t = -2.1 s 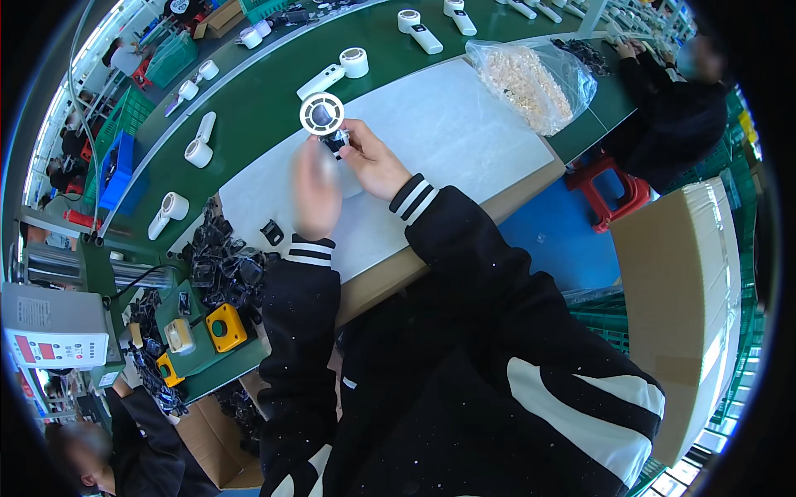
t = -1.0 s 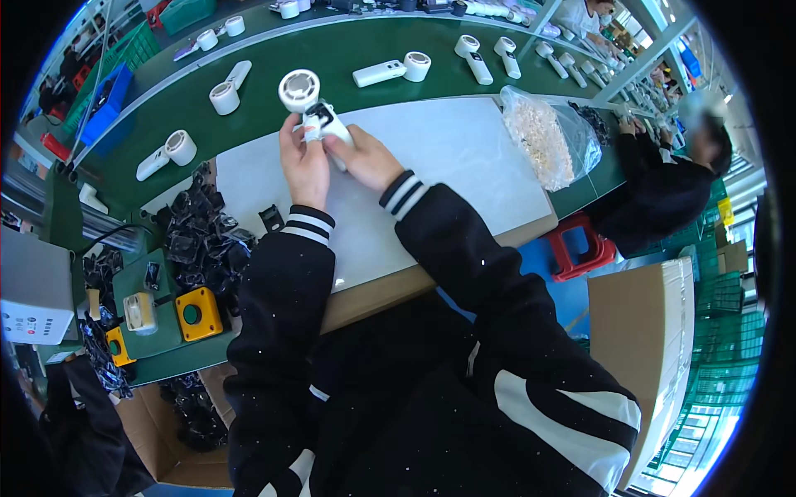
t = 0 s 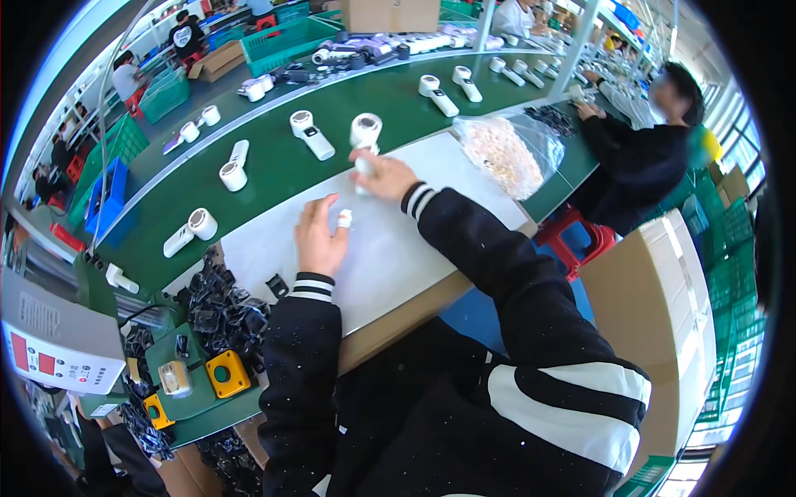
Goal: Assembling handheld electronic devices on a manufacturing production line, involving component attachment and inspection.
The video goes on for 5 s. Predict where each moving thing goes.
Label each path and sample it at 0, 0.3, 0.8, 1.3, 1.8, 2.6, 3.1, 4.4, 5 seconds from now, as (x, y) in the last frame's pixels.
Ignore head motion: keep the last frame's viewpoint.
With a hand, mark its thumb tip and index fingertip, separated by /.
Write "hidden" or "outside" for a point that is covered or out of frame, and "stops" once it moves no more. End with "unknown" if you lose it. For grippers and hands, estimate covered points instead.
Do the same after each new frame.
white handheld fan: (364, 149) (367, 205) (367, 205) (367, 205) (367, 205) (367, 205) (367, 205) (358, 209) (351, 192)
small black display cover: hidden hidden (274, 283) (352, 232) (367, 200) (347, 197) (339, 198) (356, 204) (353, 190)
left hand: (339, 220)/(336, 198) (293, 262)/(289, 241) (270, 287)/(265, 276) (351, 239)/(348, 227) (370, 222)/(368, 198) (347, 219)/(340, 196) (339, 216)/(334, 191) (344, 216)/(338, 205) (348, 210)/(344, 188)
right hand: (355, 177)/(358, 163) (390, 192)/(379, 173) (485, 157)/(487, 159) (489, 157)/(491, 158) (485, 144)/(488, 145) (383, 192)/(374, 192) (370, 209)/(367, 205) (370, 202)/(373, 202) (368, 197)/(357, 182)

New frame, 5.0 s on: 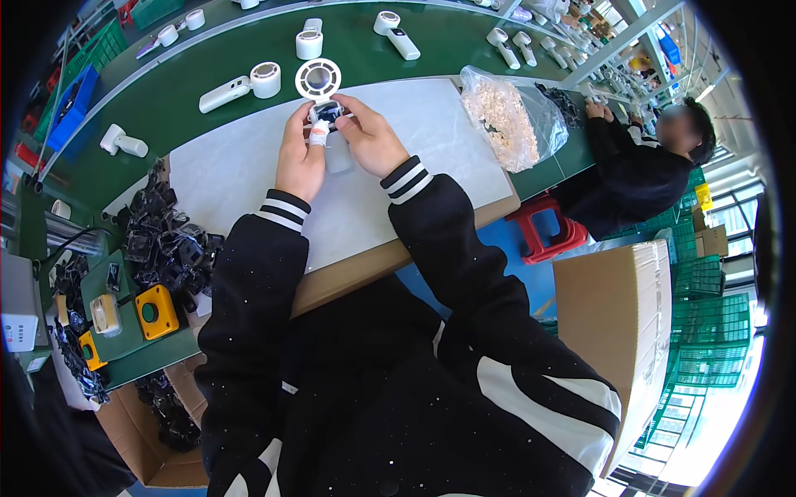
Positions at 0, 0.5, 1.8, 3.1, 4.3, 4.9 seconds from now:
white handheld fan: (325, 116) (326, 108) (376, 108) (450, 41) stops
white handheld fan: (241, 87) (241, 87) (241, 87) (298, 62) (378, 181) (365, 165)
white handheld fan: (310, 39) (310, 39) (310, 39) (318, 33) (357, 136) (310, 152)
small black display cover: (327, 113) (328, 109) (383, 114) (442, 39) stops
left hand: (317, 135)/(318, 109) (313, 134)/(314, 99) (359, 124)/(351, 95) (387, 143)/(386, 130) (345, 152)/(342, 121) (336, 184)/(317, 157)
right hand: (343, 125)/(334, 106) (340, 126)/(336, 101) (388, 131)/(370, 134) (336, 79)/(337, 59) (488, 98)/(490, 103) (484, 121)/(485, 124)

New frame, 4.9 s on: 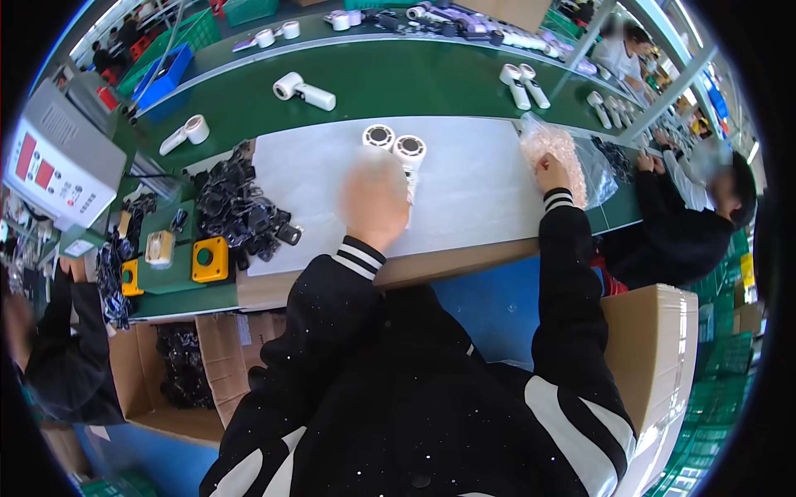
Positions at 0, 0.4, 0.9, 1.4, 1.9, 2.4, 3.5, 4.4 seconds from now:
white handheld fan: (378, 162) (363, 176) (356, 184) (356, 184) (356, 184) (356, 184) (353, 182) (364, 152)
small black display cover: hidden hidden hidden (273, 220) (312, 176) (337, 170) (351, 177) hidden
left hand: (396, 196)/(383, 170) (399, 211)/(385, 176) (289, 216)/(289, 196) (268, 216)/(282, 207) (305, 189)/(314, 175) (326, 183)/(332, 160) (337, 187)/(341, 175) (355, 179)/(353, 146)
right hand: (538, 164)/(539, 168) (552, 138)/(552, 134) (386, 182)/(375, 172) (374, 180)/(365, 178) (363, 183)/(361, 179) (353, 186)/(355, 180) (363, 185)/(363, 187) (371, 167)/(367, 152)

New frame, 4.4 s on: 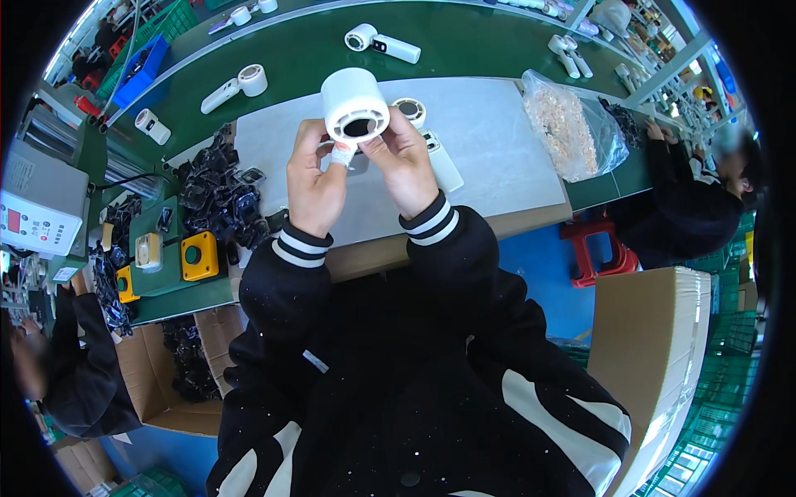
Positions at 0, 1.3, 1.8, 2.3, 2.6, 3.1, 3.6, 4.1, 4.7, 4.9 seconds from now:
white handheld fan: (354, 124) (359, 35) stops
white handheld fan: (234, 88) (257, 83) (298, 81) (332, 144) stops
small black display cover: hidden hidden hidden hidden (281, 222) (291, 175) (285, 164) (299, 131) (317, 138) (322, 136)
left hand: (348, 154)/(343, 118) (257, 97)/(259, 74) (306, 99)/(288, 75) (332, 159)/(307, 131) (279, 221)/(274, 199) (296, 186)/(301, 171) (304, 168)/(309, 142) (304, 150)/(299, 122) (311, 155)/(313, 138) (311, 157)/(311, 142)
right hand: (365, 139)/(359, 124) (553, 128)/(551, 131) (549, 129)/(555, 133) (561, 119)/(560, 124) (537, 99)/(526, 95) (353, 140)/(344, 136) (346, 142)/(341, 138) (335, 141)/(334, 135) (341, 139)/(342, 141) (344, 140)/(340, 137)

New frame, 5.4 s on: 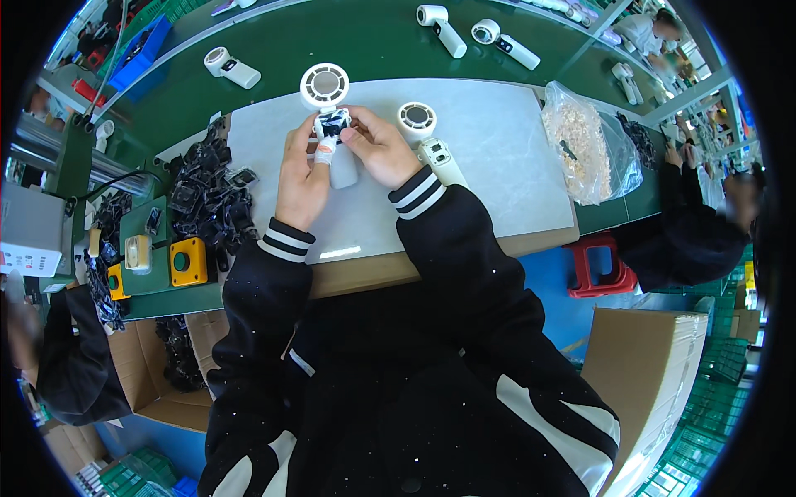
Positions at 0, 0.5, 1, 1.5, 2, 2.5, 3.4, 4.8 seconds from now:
white handheld fan: (433, 149) (433, 149) (433, 149) (429, 153) (424, 157) (411, 156) (399, 149) (397, 161)
white handheld fan: (332, 123) (344, 110) (321, 89) (476, 31) stops
small black display cover: (335, 123) (329, 105) (324, 89) (345, 14) stops
small black display cover: hidden hidden hidden hidden hidden hidden (436, 198) (363, 152)
left hand: (327, 154)/(322, 120) (336, 145)/(335, 112) (331, 111)/(317, 87) (352, 119)/(337, 88) (428, 191)/(443, 168) (264, 167)/(267, 147) (429, 187)/(447, 175) (365, 156)/(363, 126)
right hand: (347, 135)/(339, 113) (353, 127)/(346, 106) (348, 126)/(348, 130) (365, 63)/(380, 50) (564, 135)/(566, 140) (557, 133)/(559, 139) (479, 135)/(477, 132) (401, 160)/(399, 152)

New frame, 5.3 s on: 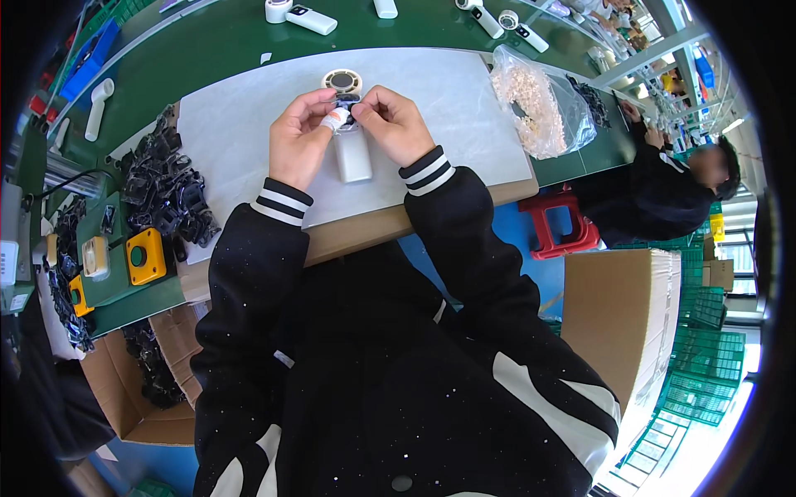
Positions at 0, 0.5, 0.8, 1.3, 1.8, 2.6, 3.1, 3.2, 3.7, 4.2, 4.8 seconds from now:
white handheld fan: (348, 127) (348, 127) (348, 127) (350, 125) (343, 93) (272, 73) outside stops
small black display cover: (347, 112) (361, 111) (356, 118) (357, 116) (350, 98) (262, 63) outside stops
left hand: (332, 121)/(335, 95) (335, 123)/(338, 104) (319, 127)/(321, 112) (330, 135)/(329, 120) (325, 130)/(326, 92) (277, 110)/(259, 87) (277, 155)/(264, 117) (246, 192)/(236, 157) (228, 246)/(214, 220) (221, 238)/(209, 215) (213, 223)/(205, 209)
right hand: (357, 117)/(360, 119) (358, 113)/(358, 120) (360, 116)/(366, 122) (361, 121)/(361, 114) (349, 114)/(346, 85) (300, 87)/(298, 112) (436, 59)/(437, 44) (507, 72)/(505, 68) (515, 112)/(516, 112) (517, 110)/(518, 111) (471, 65)/(468, 52)

